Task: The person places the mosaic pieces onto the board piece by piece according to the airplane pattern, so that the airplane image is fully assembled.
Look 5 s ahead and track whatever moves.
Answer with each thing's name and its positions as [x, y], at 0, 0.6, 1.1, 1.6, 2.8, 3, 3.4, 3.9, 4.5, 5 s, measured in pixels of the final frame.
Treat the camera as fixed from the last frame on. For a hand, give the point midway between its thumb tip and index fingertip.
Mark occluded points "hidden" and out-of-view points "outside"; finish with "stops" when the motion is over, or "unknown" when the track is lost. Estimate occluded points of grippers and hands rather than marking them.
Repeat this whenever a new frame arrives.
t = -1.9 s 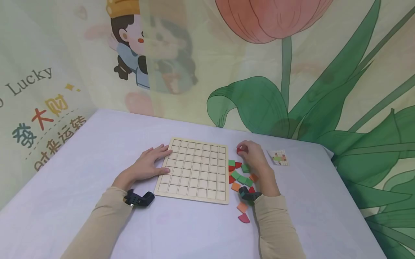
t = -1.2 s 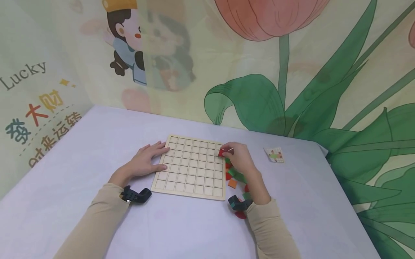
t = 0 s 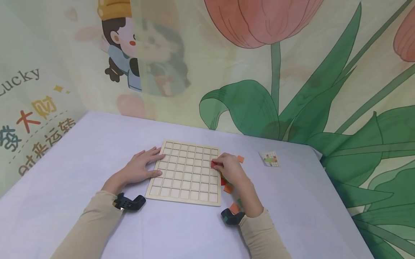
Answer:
orange square tile: [241, 159] [241, 159] [241, 159] [241, 159] [241, 159] [240, 158] [240, 158] [227, 159] [217, 171] [216, 169]
right hand: [212, 165] [212, 166] [225, 163] [225, 166] [242, 158] [241, 160] [241, 160] [228, 161] [217, 172] [216, 171]

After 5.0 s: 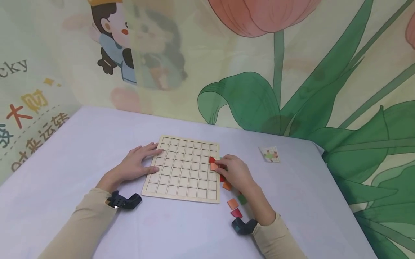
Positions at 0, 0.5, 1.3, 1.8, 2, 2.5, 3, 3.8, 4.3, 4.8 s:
red quarter-circle tile: [230, 163] [230, 163] [230, 163] [230, 163] [230, 163] [230, 163] [231, 165] [229, 164] [229, 163] [216, 169]
right hand: [214, 168] [214, 169] [213, 170] [220, 167] [234, 161] [229, 165] [228, 168] [229, 166] [228, 165] [217, 169]

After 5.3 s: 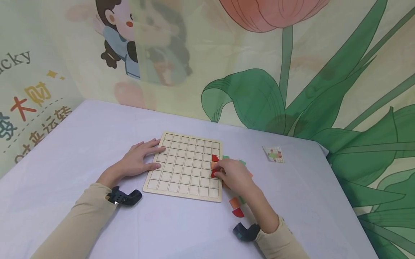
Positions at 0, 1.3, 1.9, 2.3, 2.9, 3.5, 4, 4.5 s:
right hand: [213, 174] [214, 173] [215, 165] [215, 165] [242, 165] [240, 165] [227, 170] [227, 168]

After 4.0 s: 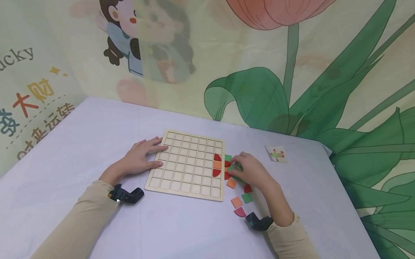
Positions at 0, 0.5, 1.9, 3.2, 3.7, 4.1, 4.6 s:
red quarter-circle tile: [228, 164] [228, 164] [237, 165] hidden hidden hidden hidden
orange square tile: hidden hidden [228, 168] [212, 164] [210, 160] stops
right hand: [230, 169] [229, 168] [228, 169] [215, 162] [212, 160] stops

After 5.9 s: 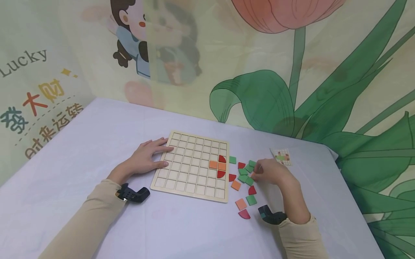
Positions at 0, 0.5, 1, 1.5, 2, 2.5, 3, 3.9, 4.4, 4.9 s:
orange square tile: [255, 176] [255, 175] [250, 165] [217, 169] [213, 171] stops
right hand: [253, 177] [254, 179] [245, 168] [218, 169] [213, 170] [211, 172] [209, 175] [249, 163] [251, 165] [249, 162]

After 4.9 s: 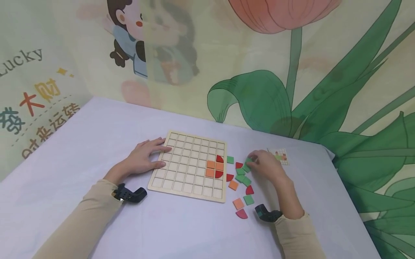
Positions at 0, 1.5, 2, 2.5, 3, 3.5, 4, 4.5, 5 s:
green square tile: [250, 160] [201, 169] [203, 164] stops
right hand: [246, 161] [200, 171] [202, 167] [201, 167] [202, 167] [201, 166] [228, 161] [245, 169] [245, 169]

